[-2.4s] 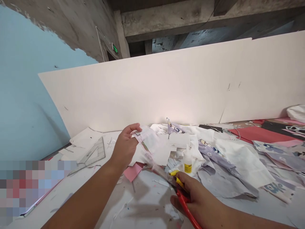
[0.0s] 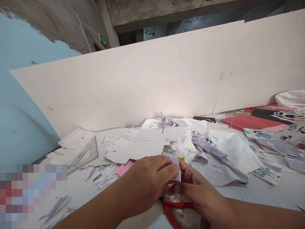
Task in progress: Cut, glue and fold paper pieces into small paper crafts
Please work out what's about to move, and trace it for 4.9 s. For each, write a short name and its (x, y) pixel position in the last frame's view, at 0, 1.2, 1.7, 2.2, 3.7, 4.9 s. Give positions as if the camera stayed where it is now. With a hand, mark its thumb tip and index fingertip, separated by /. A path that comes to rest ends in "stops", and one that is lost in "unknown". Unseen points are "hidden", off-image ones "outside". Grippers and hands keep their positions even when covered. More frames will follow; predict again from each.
pink and plain lilac paper piece: (174, 170) (246, 132) (241, 146) stops
floral paper piece with purple ends: (266, 172) (266, 172) (271, 158) (212, 180) (144, 132) (143, 131)
left hand: (166, 181)/(178, 174) (189, 218)/(203, 200) (185, 216)/(200, 198) (193, 209)/(183, 161) (140, 138)/(142, 140) (137, 140)/(143, 134)
right hand: (172, 188)/(168, 171) (258, 131)/(277, 145) (280, 149)/(281, 156) (214, 175)/(219, 164) (146, 132)/(145, 103) (166, 96)/(174, 121)

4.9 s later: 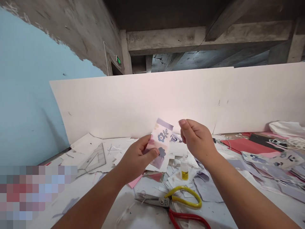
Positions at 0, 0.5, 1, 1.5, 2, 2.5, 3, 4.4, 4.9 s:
red and yellow scissors: (171, 203) (171, 203) (170, 203) (177, 198) (173, 152) (167, 166) (167, 168) stops
floral paper piece with purple ends: (160, 142) (158, 147) (155, 138) (152, 128) (142, 130) (150, 139) (150, 140) (152, 142) (151, 142)
left hand: (159, 148)/(161, 144) (160, 147)/(161, 148) (156, 132)/(157, 136) (151, 123)/(148, 128) (140, 125)/(139, 129) (148, 134)/(148, 137) (148, 134)/(146, 142) (151, 136)/(150, 141) (150, 137)/(149, 142)
right hand: (180, 120)/(185, 137) (160, 140)/(172, 145) (190, 207)/(181, 193) (201, 220)/(189, 202) (168, 157)/(174, 162) (166, 166)/(166, 176) (164, 169)/(166, 179) (165, 166)/(166, 180) (164, 166)/(168, 181)

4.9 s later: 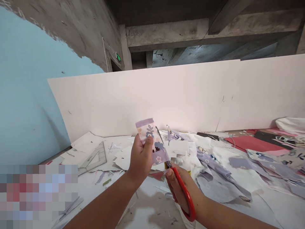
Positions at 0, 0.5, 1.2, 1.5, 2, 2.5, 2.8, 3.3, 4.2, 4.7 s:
red and yellow scissors: (170, 167) (171, 163) (171, 165) (171, 166) (171, 167) (174, 164) (175, 162) (175, 163) (175, 160) (175, 160)
floral paper piece with purple ends: (152, 141) (149, 138) (153, 141) (154, 142) (155, 143) (154, 143) (157, 145) (157, 145) stops
left hand: (151, 135)/(150, 140) (147, 132)/(147, 136) (152, 135)/(150, 141) (152, 137)/(152, 140) (152, 138)/(152, 139) (152, 136)/(152, 137) (155, 138)/(155, 139) (154, 138)/(155, 141) (157, 140)/(157, 144) (157, 141)/(157, 144)

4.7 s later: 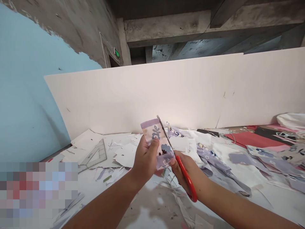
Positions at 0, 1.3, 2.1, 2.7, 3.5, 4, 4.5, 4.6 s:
red and yellow scissors: (175, 156) (184, 145) (169, 165) (169, 164) stops
floral paper piece with purple ends: (158, 143) (160, 141) (150, 135) (151, 136) (152, 137) (148, 135) (151, 136) (151, 135)
left hand: (156, 137)/(156, 141) (162, 139)/(162, 145) (149, 136)/(148, 139) (150, 137)/(149, 141) (151, 140)/(151, 143) (148, 137)/(147, 140) (152, 141)/(152, 147) (152, 142)/(151, 148)
right hand: (167, 156)/(174, 168) (169, 152)/(172, 150) (168, 166)/(168, 180) (167, 164)/(171, 181) (168, 165)/(169, 178) (166, 168)/(167, 179) (166, 163)/(172, 179) (167, 162)/(172, 179)

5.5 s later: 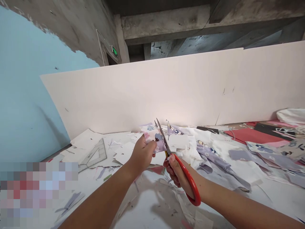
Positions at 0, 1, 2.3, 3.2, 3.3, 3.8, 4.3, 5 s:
red and yellow scissors: (170, 155) (168, 162) (170, 125) (179, 109) (181, 107) (167, 117) (168, 116) (170, 115)
floral paper piece with purple ends: (153, 137) (156, 133) (160, 144) (162, 133) (154, 129) (141, 126) (147, 141) (149, 144)
left hand: (154, 143)/(152, 147) (153, 143)/(155, 134) (136, 124)/(141, 115) (126, 120)/(145, 124) (133, 129)/(148, 122) (148, 128)/(151, 127) (150, 140)/(150, 141) (148, 145)/(146, 146)
right hand: (168, 155)/(172, 171) (163, 161)/(168, 176) (160, 146)/(168, 138) (167, 128)/(176, 121) (167, 126)/(177, 119) (155, 125)/(161, 127) (160, 135)/(164, 130) (162, 129)/(164, 125)

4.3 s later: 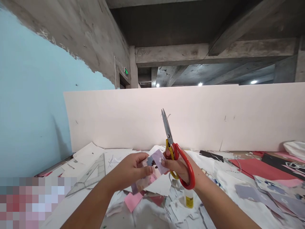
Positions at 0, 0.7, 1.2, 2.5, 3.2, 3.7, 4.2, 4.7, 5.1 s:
red and yellow scissors: (172, 146) (173, 144) (176, 143) (180, 148) (172, 141) (171, 146) (177, 144) (181, 144) (177, 143)
floral paper piece with purple ends: (152, 169) (153, 172) (151, 172) (159, 185) (147, 151) (144, 147) (154, 154) (155, 153) (158, 157)
left hand: (155, 169)/(153, 168) (152, 173)/(149, 173) (152, 171)/(151, 171) (161, 184)/(159, 183) (149, 142)/(146, 144) (145, 141)/(143, 143) (157, 147)/(154, 147) (162, 156)/(158, 150) (162, 156)/(161, 153)
right hand: (163, 164)/(168, 159) (165, 156)/(167, 152) (167, 150)/(170, 155) (172, 163)/(173, 160) (161, 149)/(160, 146) (158, 163)/(166, 155) (162, 152)/(169, 150) (166, 152)/(171, 150) (163, 151)/(169, 153)

